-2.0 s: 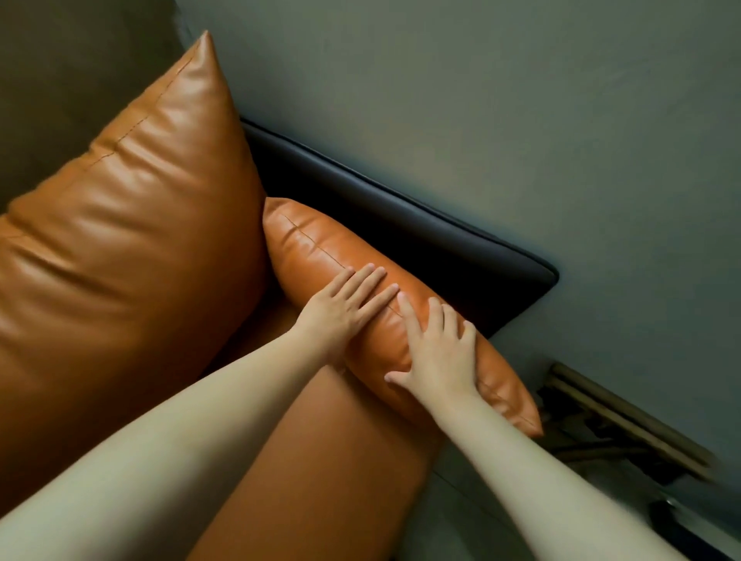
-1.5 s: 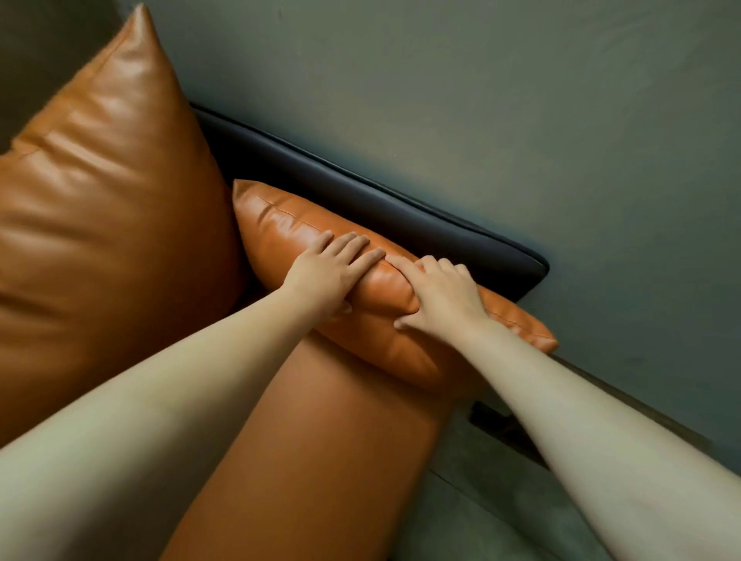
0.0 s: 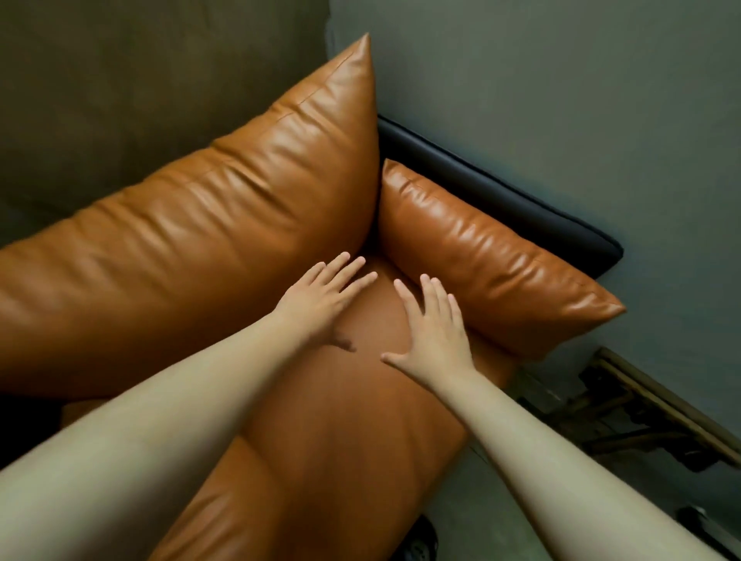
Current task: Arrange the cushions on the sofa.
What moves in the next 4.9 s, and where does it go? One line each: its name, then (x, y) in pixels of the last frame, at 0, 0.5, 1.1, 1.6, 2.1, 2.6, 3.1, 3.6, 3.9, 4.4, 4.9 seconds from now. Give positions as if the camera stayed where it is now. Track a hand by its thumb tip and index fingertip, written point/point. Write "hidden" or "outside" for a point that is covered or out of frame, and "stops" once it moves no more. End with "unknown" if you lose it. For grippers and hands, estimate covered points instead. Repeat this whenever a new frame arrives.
large orange leather cushion: (203, 249) (203, 249) (203, 249) (203, 249) (203, 249) (203, 249) (235, 256) (237, 255) (240, 251) (231, 248) (228, 255)
left hand: (358, 342)/(375, 264) (245, 502)/(260, 387) (207, 515)/(212, 401) (289, 348)/(274, 278) (207, 206)/(160, 174) (168, 207)/(129, 193) (152, 205)/(122, 199) (129, 207)/(120, 226) (120, 207)/(122, 231) (111, 192)/(113, 220) (112, 194)/(97, 194)
right hand: (375, 348)/(399, 273) (232, 496)/(259, 387) (211, 548)/(248, 435) (304, 359)/(286, 283) (268, 193)/(265, 149) (239, 148)/(247, 115) (245, 131)/(260, 130) (256, 135)/(271, 144) (265, 124)/(283, 139) (241, 122)/(258, 136) (233, 130)/(235, 123)

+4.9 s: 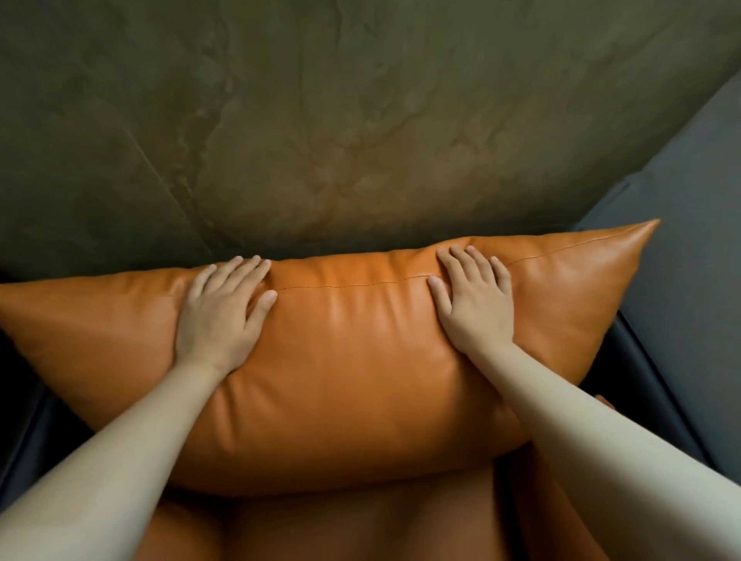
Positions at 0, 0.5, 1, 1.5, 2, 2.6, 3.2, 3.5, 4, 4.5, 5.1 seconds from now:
small orange leather cushion: (179, 534) (179, 534) (179, 534) (179, 534) (179, 534) (179, 534) outside outside outside outside (150, 498)
left hand: (271, 288)/(264, 263) (349, 348)/(339, 298) (344, 334)/(332, 283) (350, 374)/(336, 300) (207, 546)/(212, 432) outside outside outside outside outside outside
right hand: (435, 274)/(442, 252) (364, 333)/(377, 281) (360, 319)/(373, 271) (367, 352)/(378, 289) (232, 516)/(269, 411) outside outside outside outside outside outside

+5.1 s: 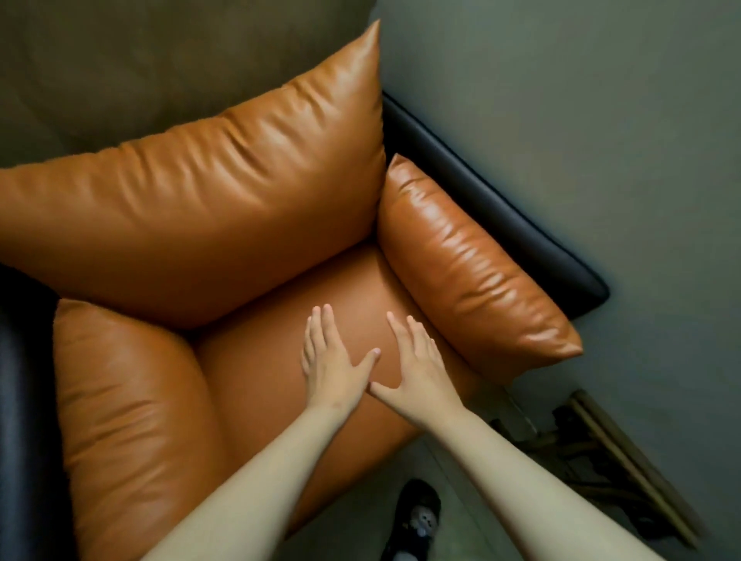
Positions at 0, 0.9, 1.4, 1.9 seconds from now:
small orange leather cushion: (469, 272) (456, 255) (452, 250) (459, 253)
left hand: (376, 341)/(323, 300) (511, 301)/(456, 267) (499, 282)/(450, 249) (499, 304)/(457, 263)
right hand: (364, 374)/(393, 305) (536, 324)/(569, 312) (529, 299)/(556, 292) (536, 316)/(570, 299)

